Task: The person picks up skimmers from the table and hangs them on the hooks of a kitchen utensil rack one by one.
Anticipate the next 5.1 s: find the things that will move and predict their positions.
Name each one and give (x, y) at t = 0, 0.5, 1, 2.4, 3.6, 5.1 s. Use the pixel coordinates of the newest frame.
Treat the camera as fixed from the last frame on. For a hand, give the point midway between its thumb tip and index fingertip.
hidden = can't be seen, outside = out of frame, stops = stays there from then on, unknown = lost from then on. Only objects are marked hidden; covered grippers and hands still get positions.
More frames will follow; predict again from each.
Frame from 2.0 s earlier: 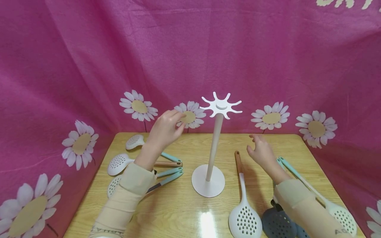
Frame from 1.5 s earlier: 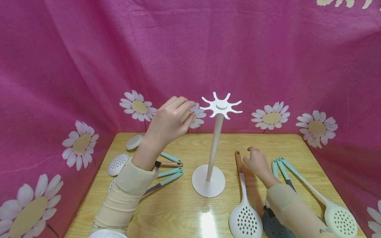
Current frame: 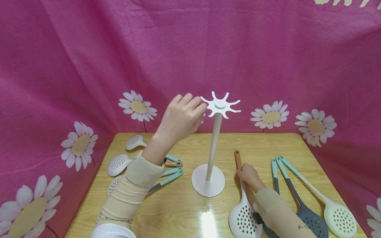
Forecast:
white skimmer with wooden handle: (244, 197) (244, 196) (244, 193) (251, 156) (249, 135) (239, 132)
right hand: (240, 170) (240, 170) (240, 167) (247, 132) (242, 115) (235, 119)

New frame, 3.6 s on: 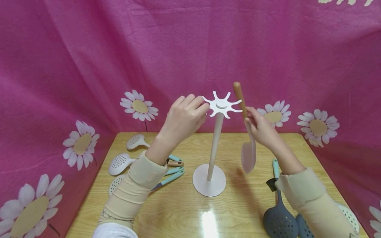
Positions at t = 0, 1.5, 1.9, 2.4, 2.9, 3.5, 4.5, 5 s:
white skimmer with wooden handle: (251, 135) (241, 132) (234, 134) (227, 135) (223, 136) stops
right hand: (243, 115) (236, 119) (233, 119) (229, 120) (225, 121) (224, 121) (229, 120) (247, 123)

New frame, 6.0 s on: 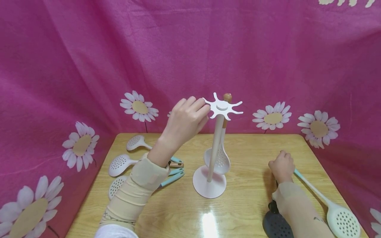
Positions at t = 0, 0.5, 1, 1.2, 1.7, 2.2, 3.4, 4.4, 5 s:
dark skimmer with teal handle: (277, 202) (277, 202) (278, 198) (277, 198) (277, 194) (270, 178) (258, 138) (257, 141) (255, 143)
right hand: (275, 155) (275, 170) (274, 171) (275, 171) (272, 166) (264, 147) (254, 112) (249, 119) (246, 123)

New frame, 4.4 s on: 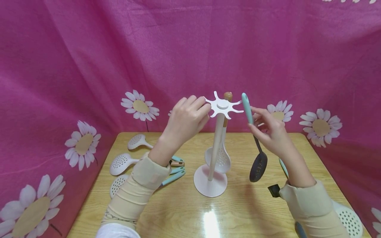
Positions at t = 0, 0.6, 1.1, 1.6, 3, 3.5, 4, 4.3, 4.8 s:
dark skimmer with teal handle: (256, 140) (255, 142) (247, 143) (242, 143) (238, 143) stops
right hand: (249, 118) (247, 122) (241, 124) (238, 124) (236, 124) (245, 119) (267, 130) (278, 141) (288, 161)

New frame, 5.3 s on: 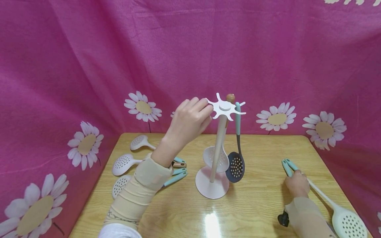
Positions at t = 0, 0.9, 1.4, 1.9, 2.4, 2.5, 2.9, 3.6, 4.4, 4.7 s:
dark skimmer with teal handle: (297, 190) (297, 190) (296, 186) (289, 166) (285, 153) (283, 150) (279, 142) (277, 138) (269, 154) (267, 156)
right hand: (291, 174) (290, 176) (286, 170) (281, 154) (277, 134) (276, 131) (271, 121) (266, 120) (257, 135) (256, 137)

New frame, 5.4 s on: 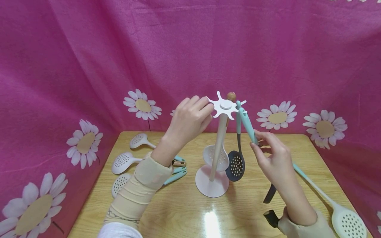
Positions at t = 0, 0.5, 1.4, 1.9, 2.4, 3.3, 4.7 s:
dark skimmer with teal handle: (262, 157) (252, 155) (241, 153) (237, 151) stops
right hand: (252, 138) (245, 138) (239, 138) (236, 138) (236, 137) (253, 130) (299, 161)

